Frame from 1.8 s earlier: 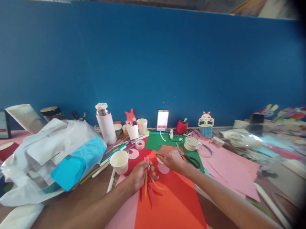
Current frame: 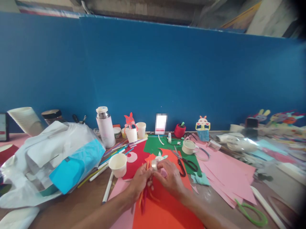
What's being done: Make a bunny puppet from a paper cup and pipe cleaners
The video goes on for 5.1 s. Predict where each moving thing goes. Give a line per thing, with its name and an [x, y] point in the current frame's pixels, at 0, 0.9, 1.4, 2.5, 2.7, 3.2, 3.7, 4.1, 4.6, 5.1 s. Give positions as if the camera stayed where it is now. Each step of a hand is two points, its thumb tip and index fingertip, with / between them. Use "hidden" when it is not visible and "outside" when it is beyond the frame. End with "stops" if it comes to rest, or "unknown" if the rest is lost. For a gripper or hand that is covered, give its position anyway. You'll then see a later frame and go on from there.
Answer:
bunch of orange, red and pink pipe cleaners: [145, 188] [151, 192] [147, 189] [145, 187] [145, 187] [143, 184] [144, 186] [143, 186] [142, 186] [141, 187]
small roll of clear tape: [155, 165] [160, 175] [160, 176] [159, 172] [158, 171] [156, 165] [159, 173] [156, 168] stops
left hand: [154, 167]/[154, 171] [159, 176]/[159, 179] [159, 174]/[156, 179] [154, 168]/[152, 173] [154, 167]/[151, 173] [151, 164]/[148, 172] [156, 167]/[154, 172] [152, 165]/[150, 172] [152, 165]/[150, 172] [153, 166]/[154, 174]
right hand: [155, 171]/[158, 171] [160, 170]/[159, 172] [163, 169]/[157, 167] [161, 171]/[159, 165] [161, 171]/[159, 163] [160, 170]/[161, 163] [162, 167]/[158, 164] [161, 170]/[157, 160] [158, 174]/[157, 159] [162, 168]/[156, 161]

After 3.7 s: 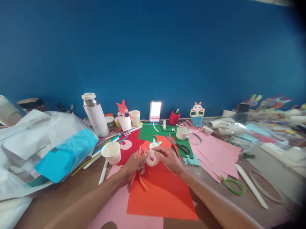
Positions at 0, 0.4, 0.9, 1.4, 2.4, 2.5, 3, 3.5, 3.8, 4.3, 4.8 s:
small roll of clear tape: [152, 158] [150, 154] [149, 152] [150, 153] [149, 155] [149, 155] [149, 153] [150, 155] [149, 153] [150, 152] [150, 155]
right hand: [156, 153]/[152, 150] [154, 155]/[151, 147] [151, 159]/[150, 145] [155, 153]/[150, 148] [155, 153]/[148, 151] [155, 152]/[148, 151] [151, 158]/[150, 146] [153, 156]/[150, 154] [155, 152]/[150, 150] [150, 160]/[151, 145] [154, 154]/[150, 156]

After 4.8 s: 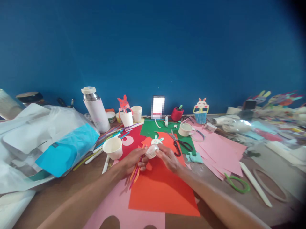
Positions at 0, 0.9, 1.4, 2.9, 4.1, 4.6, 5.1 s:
right hand: [156, 150]/[152, 152] [156, 152]/[153, 142] [158, 149]/[152, 141] [158, 147]/[150, 144] [157, 150]/[152, 142] [158, 150]/[153, 144] [159, 151]/[156, 150]

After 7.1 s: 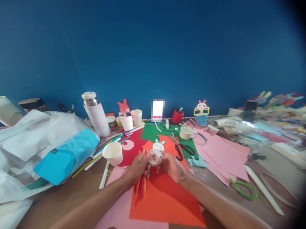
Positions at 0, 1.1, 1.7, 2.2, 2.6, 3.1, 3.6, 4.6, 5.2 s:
right hand: [161, 157]/[153, 155] [162, 156]/[154, 154] [162, 158]/[154, 154] [162, 157]/[154, 153] [161, 159]/[153, 154] [162, 162]/[155, 156] [162, 160]/[154, 155] [161, 157]/[154, 156] [163, 155]/[159, 152]

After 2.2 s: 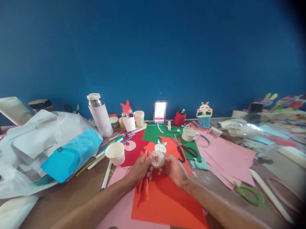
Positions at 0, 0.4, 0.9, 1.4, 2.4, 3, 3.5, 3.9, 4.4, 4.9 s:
right hand: [164, 158]/[156, 154] [163, 160]/[155, 155] [164, 162]/[157, 157] [164, 161]/[156, 156] [163, 158]/[156, 157] [165, 155]/[161, 153] [166, 156]/[163, 157] [165, 161]/[162, 162] [167, 153]/[163, 149] [161, 157]/[159, 153]

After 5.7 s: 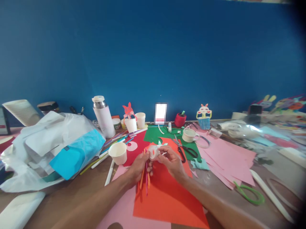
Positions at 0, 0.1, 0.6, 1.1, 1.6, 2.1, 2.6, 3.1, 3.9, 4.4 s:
bunch of orange, red and pink pipe cleaners: [145, 173] [146, 173] [146, 173] [146, 172] [144, 173] [147, 177] [148, 176] [148, 177] stops
small roll of clear tape: [153, 153] [154, 153] [154, 154] [153, 153] [172, 154] [175, 165] [172, 171] stops
left hand: [151, 150]/[152, 159] [151, 150]/[152, 159] [150, 151]/[153, 159] [149, 150]/[151, 158] [151, 151]/[155, 156] [158, 156]/[158, 165] [160, 158]/[158, 168] [159, 159]/[160, 168] [160, 159]/[159, 167] [157, 161]/[156, 166]
right hand: [160, 155]/[158, 151] [160, 154]/[159, 152] [161, 154]/[160, 154] [160, 157]/[158, 159] [173, 142]/[172, 144] [166, 151]/[165, 153] [164, 158]/[161, 161] stops

